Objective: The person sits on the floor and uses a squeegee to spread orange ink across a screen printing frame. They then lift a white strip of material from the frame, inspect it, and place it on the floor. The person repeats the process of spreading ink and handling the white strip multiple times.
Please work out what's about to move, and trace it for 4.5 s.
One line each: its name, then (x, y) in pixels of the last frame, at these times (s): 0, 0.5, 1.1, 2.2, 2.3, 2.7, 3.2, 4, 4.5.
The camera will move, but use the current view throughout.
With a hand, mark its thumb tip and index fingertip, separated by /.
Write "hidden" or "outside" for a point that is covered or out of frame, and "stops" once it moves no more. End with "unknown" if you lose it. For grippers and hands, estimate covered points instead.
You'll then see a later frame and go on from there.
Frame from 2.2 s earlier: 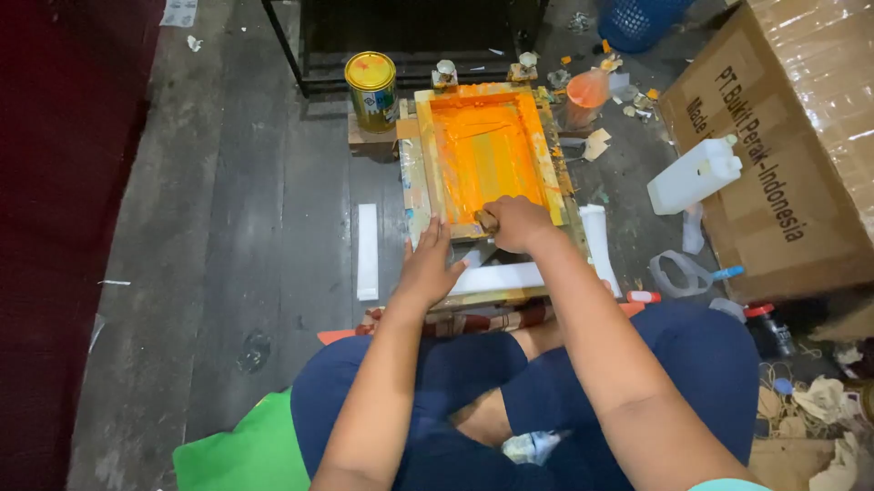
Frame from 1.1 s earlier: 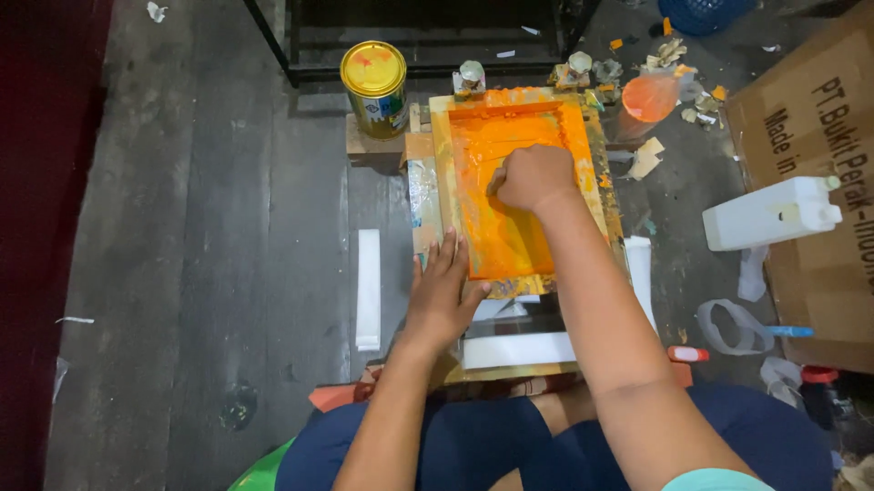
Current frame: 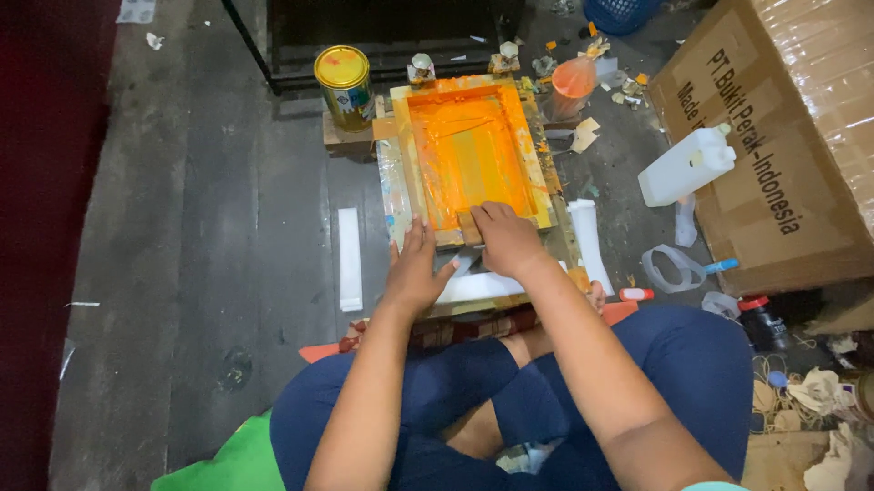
wooden squeegee: (471, 226) (467, 176) (458, 192) (472, 188) (466, 170) (456, 160) (465, 204) (528, 210) (526, 211)
orange-inked screen printing frame: (470, 157) (468, 145) (466, 158) (467, 150) (462, 147) (459, 141) (460, 152) (475, 151) (476, 152)
left hand: (458, 263)/(428, 223) (457, 237)/(428, 204) (451, 245)/(425, 208) (454, 240)/(427, 203) (455, 233)/(426, 199) (451, 227)/(425, 194) (454, 264)/(429, 223) (449, 255)/(425, 214) (440, 251)/(418, 216)
right hand: (490, 251)/(473, 211) (487, 180)/(474, 182) (476, 211)/(456, 176) (490, 192)/(475, 189) (485, 174)/(469, 173) (473, 168)/(457, 163) (479, 223)/(466, 198) (538, 228)/(516, 196) (521, 234)/(512, 197)

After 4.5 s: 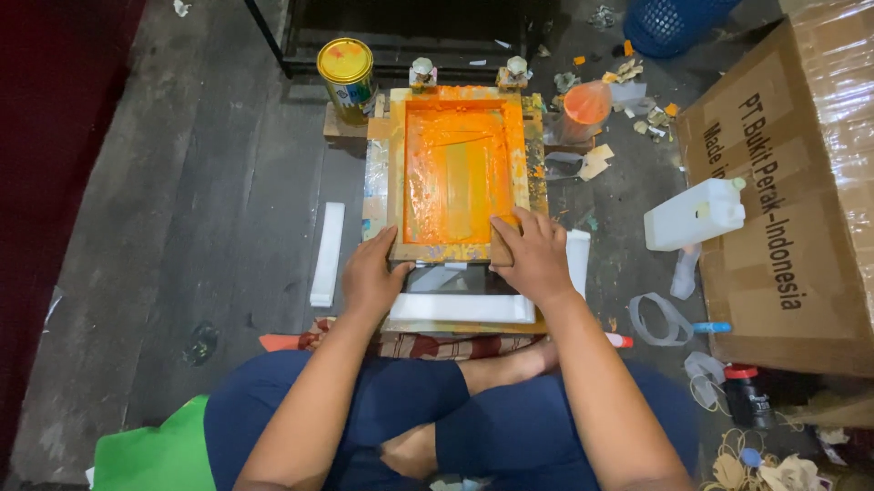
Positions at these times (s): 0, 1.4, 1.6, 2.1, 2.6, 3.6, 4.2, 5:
wooden squeegee: (504, 241) (533, 197) (531, 199) (525, 206) (513, 229) stops
orange-inked screen printing frame: (457, 175) (467, 156) (466, 157) (459, 161) (456, 172) stops
translucent white strip: hidden (459, 252) (460, 254) (456, 264) (442, 289) (439, 253) (495, 280) (505, 285)
left hand: (411, 267)/(394, 229) (478, 310)/(465, 280) (472, 306)/(463, 280) (458, 304)/(458, 291) (403, 291)/(408, 264) (392, 274)/(376, 262) (432, 281)/(429, 270) (446, 297)/(444, 290)
right hand: (495, 263)/(493, 224) (499, 233)/(512, 211) (500, 234)/(512, 213) (499, 241)/(512, 216) (498, 256)/(500, 228) (475, 271)/(501, 284) (451, 286)/(440, 291) (454, 284)/(442, 267)

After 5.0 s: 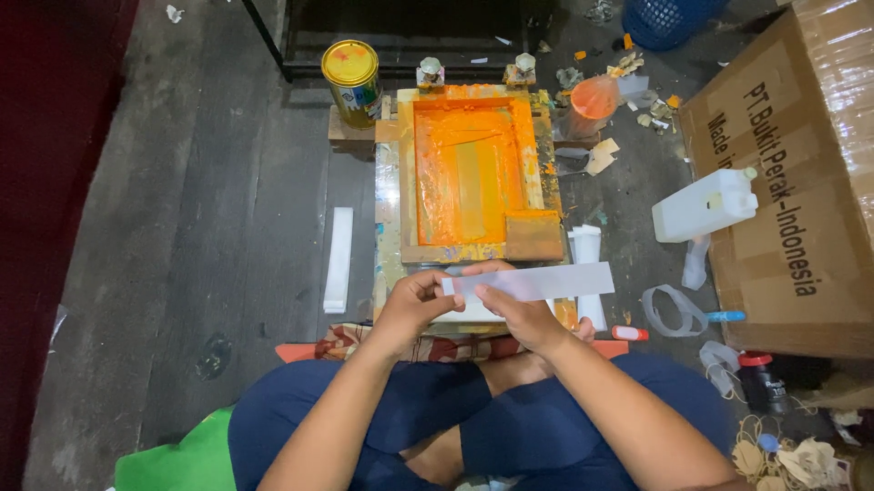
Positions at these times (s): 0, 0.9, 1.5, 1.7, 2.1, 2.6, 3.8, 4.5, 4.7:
translucent white strip: (527, 284) (479, 277) (446, 265) (443, 263) (441, 256) (418, 272) (408, 281) (443, 264) (457, 256)
left hand: (468, 299)/(465, 292) (405, 276)/(413, 264) (373, 269)/(379, 256) (369, 269)/(374, 254) (370, 256)/(372, 250) (437, 263)/(442, 242) (459, 274)/(463, 265) (441, 267)/(460, 268) (432, 260)/(451, 269)
right hand: (476, 285)/(462, 269) (490, 275)/(478, 259) (508, 263)/(499, 248) (515, 258)/(504, 246) (517, 257)/(506, 247) (498, 272)/(487, 259) (483, 285)/(486, 282) (517, 256)/(517, 252) (528, 248)/(529, 245)

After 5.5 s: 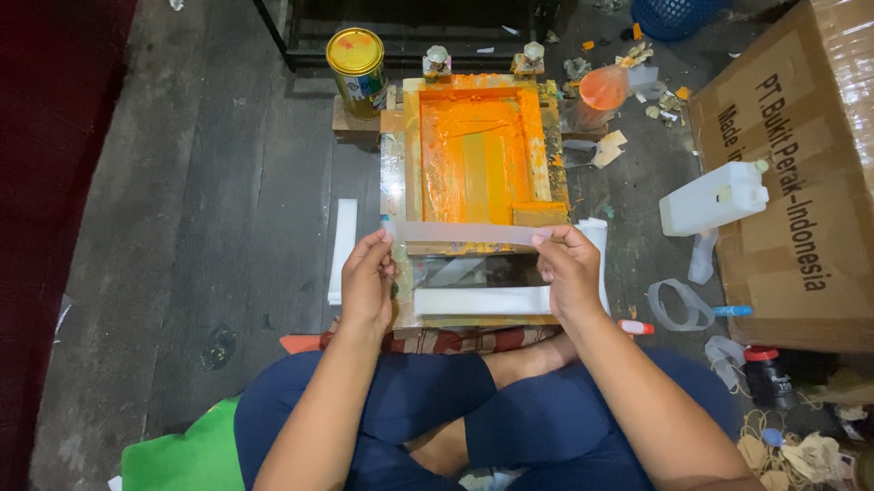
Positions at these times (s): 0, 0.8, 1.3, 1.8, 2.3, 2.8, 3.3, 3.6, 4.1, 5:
translucent white strip: (467, 233) (471, 232) (477, 241) (482, 240) (522, 263) (544, 269) (539, 268) (541, 269) (526, 270) (476, 258)
left hand: (389, 239)/(389, 234) (378, 234)/(391, 232) (410, 248)/(399, 231) (412, 248)/(399, 234) (445, 267)/(439, 247) (470, 293)/(471, 264) (473, 292)/(478, 270) (471, 287)/(472, 268) (458, 273)/(452, 267) (416, 253)/(403, 230)
right hand: (533, 238)/(535, 234) (550, 239)/(540, 232) (534, 241)/(549, 228) (533, 246)/(538, 216) (504, 265)/(498, 240) (491, 272)/(486, 250) (491, 272)/(484, 252) (497, 267)/(486, 252) (507, 263)/(490, 251) (517, 257)/(492, 241)

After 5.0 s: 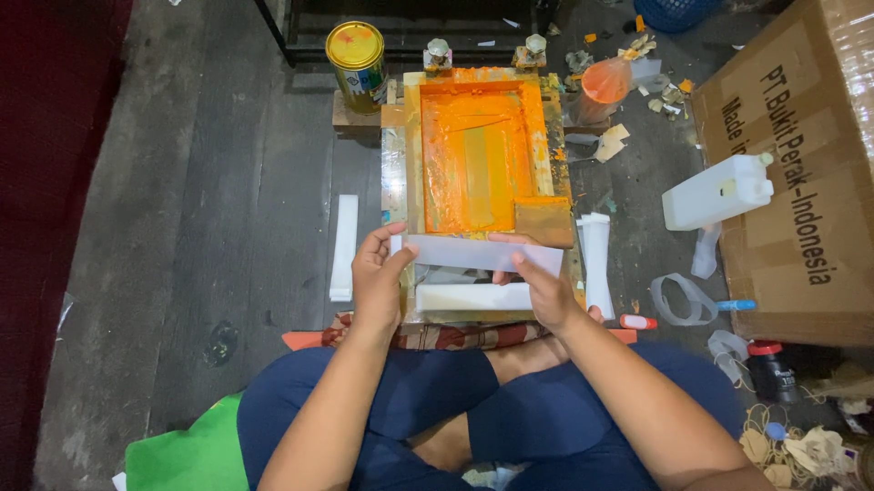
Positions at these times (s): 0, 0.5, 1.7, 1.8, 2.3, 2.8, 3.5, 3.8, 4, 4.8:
translucent white strip: (477, 254) (444, 243) (423, 259) (422, 262) (421, 271) (414, 278) (421, 272) (432, 271) (441, 267) (477, 254)
left hand: (416, 249)/(403, 226) (387, 235)/(376, 219) (454, 262)/(458, 234) (458, 264)/(463, 237) (479, 266)/(491, 262) (481, 278)/(497, 263) (472, 270)/(485, 262) (470, 268)/(480, 258) (464, 265)/(473, 252) (420, 265)/(424, 238)
right hand: (517, 253)/(492, 237) (522, 245)/(501, 235) (502, 260)/(506, 253) (500, 262)/(505, 256) (491, 274)/(502, 268) (479, 282)/(504, 279) (492, 278)/(513, 274) (500, 273)/(521, 269) (507, 268)/(528, 264) (537, 250)/(541, 233)

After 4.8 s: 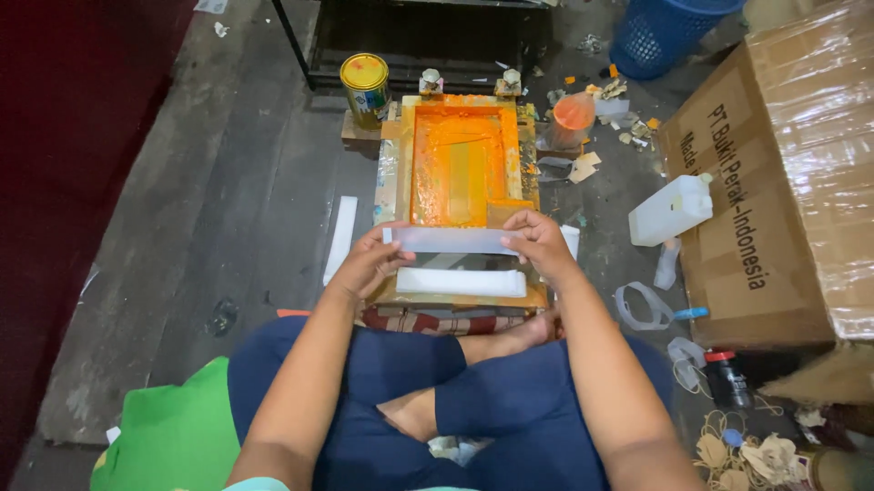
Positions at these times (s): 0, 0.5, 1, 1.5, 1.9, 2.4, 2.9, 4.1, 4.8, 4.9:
translucent white strip: (451, 240) (423, 261) (376, 266) (348, 232) (339, 238) (325, 231) (331, 229) (342, 243) stops
left hand: (401, 245)/(407, 224) (373, 263)/(376, 247) (329, 279)/(331, 272) (324, 273)/(328, 266) (331, 274)/(333, 275) (328, 277)/(335, 276) (315, 274)/(335, 263) (324, 279)/(336, 269) (337, 278)/(326, 265) (342, 283)/(329, 268)
right hand: (502, 239)/(507, 227) (480, 260)/(481, 249) (426, 258)/(423, 248) (368, 201)/(360, 190) (347, 197)/(341, 196) (344, 197)/(340, 190) (347, 204)/(331, 173) (352, 207)/(348, 204) (358, 212)/(351, 200) (358, 215)/(350, 199)

